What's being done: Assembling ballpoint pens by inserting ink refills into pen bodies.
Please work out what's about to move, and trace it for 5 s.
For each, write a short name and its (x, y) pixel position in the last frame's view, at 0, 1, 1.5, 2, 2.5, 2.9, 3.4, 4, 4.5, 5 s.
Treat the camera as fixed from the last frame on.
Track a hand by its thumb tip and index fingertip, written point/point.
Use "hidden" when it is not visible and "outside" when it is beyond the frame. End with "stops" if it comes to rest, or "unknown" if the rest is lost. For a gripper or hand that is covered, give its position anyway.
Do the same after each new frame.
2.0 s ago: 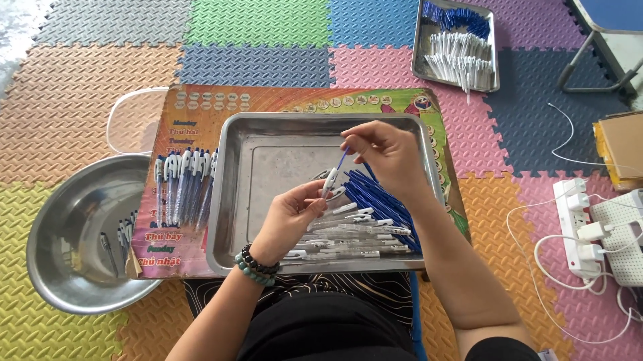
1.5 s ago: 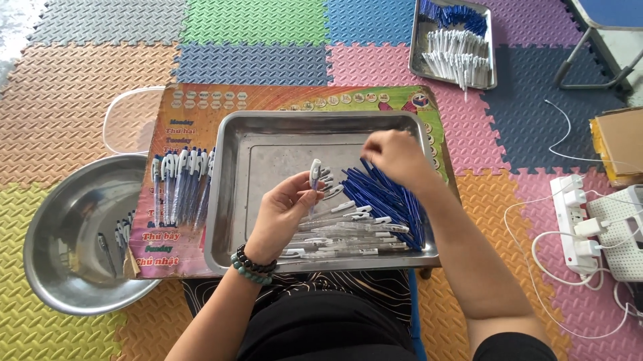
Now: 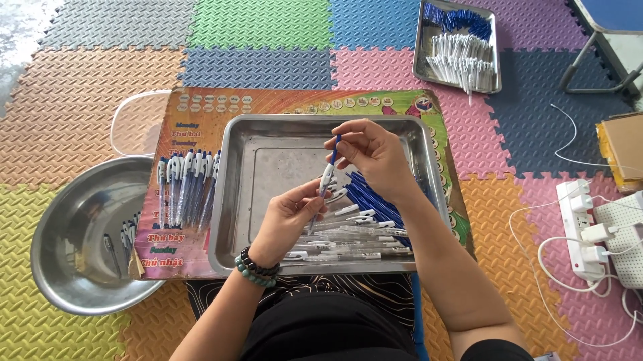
clear pen body with white clip: (323, 189) (323, 183) (324, 183) (240, 163) (203, 178) hidden hidden hidden hidden hidden
clear pen body with white clip: hidden hidden hidden (305, 192) (305, 192) (305, 192) (311, 193) (337, 182) (339, 184) (333, 183)
left hand: (321, 199)/(323, 178) (321, 197)/(323, 179) (321, 198)/(322, 180) (243, 176)/(242, 156) (207, 189)/(200, 177) (258, 172)/(257, 162) (305, 209)/(303, 198) (335, 201)/(336, 182) stops
right hand: (335, 145)/(332, 133) (338, 151)/(333, 151) (332, 157)/(333, 166) (354, 164)/(352, 158) (394, 170)/(394, 168) (391, 167)/(389, 166) (377, 166)/(379, 162) (368, 146)/(370, 143) (355, 156)/(355, 152) (355, 188)/(356, 187)

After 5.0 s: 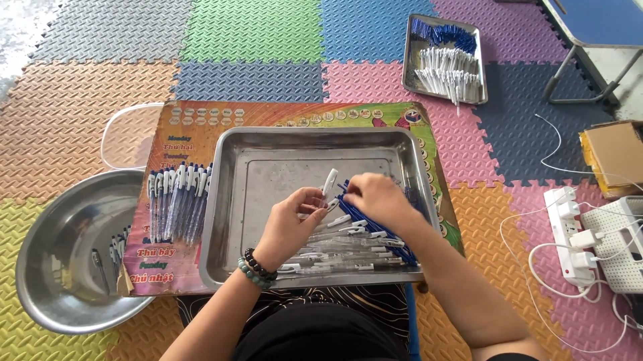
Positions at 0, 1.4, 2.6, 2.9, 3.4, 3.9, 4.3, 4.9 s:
blue pen plunger: hidden hidden (347, 154) (344, 157) (347, 159) (348, 161) (348, 157) (346, 168)
right hand: (346, 199)/(348, 198) (341, 167)/(343, 160) (354, 144)/(353, 134) (349, 150)/(347, 140) (353, 150)/(349, 142) (354, 153)/(350, 146) (356, 152)/(349, 143) (353, 160)/(345, 151)

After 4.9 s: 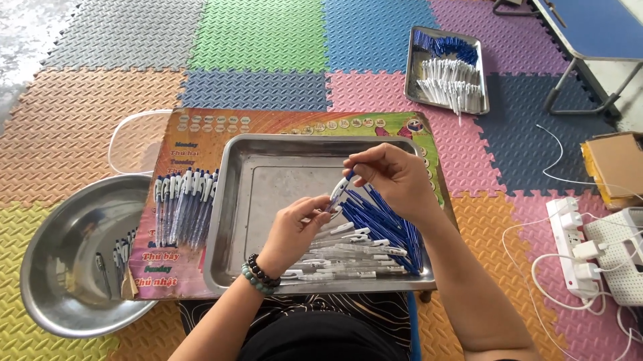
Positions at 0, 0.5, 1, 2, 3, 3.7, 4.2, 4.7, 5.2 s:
clear pen body with white clip: (333, 198) (332, 194) (331, 196) (224, 174) hidden hidden hidden hidden hidden
clear pen body with white clip: hidden hidden hidden (304, 215) (304, 215) (315, 197) (326, 191) (322, 193) (313, 191)
left hand: (328, 214)/(333, 199) (323, 208)/(328, 195) (321, 210)/(327, 197) (226, 185)/(229, 175) (287, 213)/(290, 205) (313, 212)/(314, 199) (325, 209)/(324, 195) (321, 209)/(321, 195) (313, 202)/(315, 185)
right hand: (356, 167)/(349, 159) (362, 166)/(356, 164) (356, 170)/(353, 175) (363, 176)/(358, 169) (395, 184)/(395, 186) (367, 175)/(369, 166) (337, 160)/(338, 148) (331, 170)/(334, 162) (349, 193)/(350, 193)

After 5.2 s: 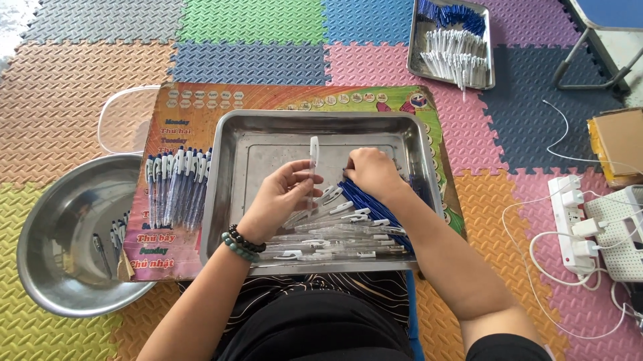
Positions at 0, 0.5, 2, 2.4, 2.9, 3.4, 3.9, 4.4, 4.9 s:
clear pen body with white clip: (312, 170) (319, 179) (323, 182) (326, 186) (328, 186) (328, 186) (329, 188) (326, 186) (325, 183)
blue pen plunger: hidden hidden (356, 150) (342, 142) (342, 149) (344, 149) (345, 152) stops
left hand: (312, 182)/(314, 164) (313, 189)/(321, 170) (320, 193)/(325, 174) (323, 198)/(328, 180) (324, 197)/(331, 179) (324, 197)/(330, 178) (324, 198)/(332, 180) (322, 194)/(329, 175) (322, 191)/(328, 174)
right hand: (349, 172)/(350, 172) (376, 103)/(385, 92) (361, 146)/(359, 134) (347, 134)/(350, 124) (345, 138)/(342, 132) (347, 141)/(340, 133) (348, 144)/(342, 137) (345, 150)/(338, 146) (343, 149)/(341, 153)

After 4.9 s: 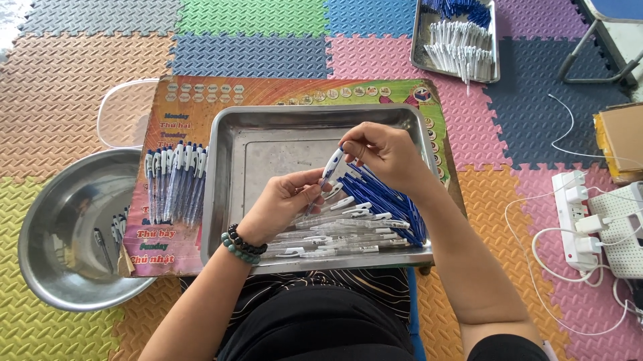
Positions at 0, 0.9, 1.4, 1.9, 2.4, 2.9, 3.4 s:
clear pen body with white clip: (325, 178) (328, 180) (330, 182) (330, 181) (176, 175) hidden hidden
left hand: (323, 186)/(329, 169) (326, 192)/(333, 173) (326, 194)/(332, 174) (327, 194)/(334, 175) (181, 181)/(178, 166) (214, 213)/(154, 157) (207, 186)/(146, 143)
right hand: (344, 143)/(342, 147) (345, 143)/(349, 160) (346, 140)/(358, 165) (346, 139)/(360, 168) (379, 154)/(383, 171) (412, 179)/(419, 185) (422, 193)/(440, 169)

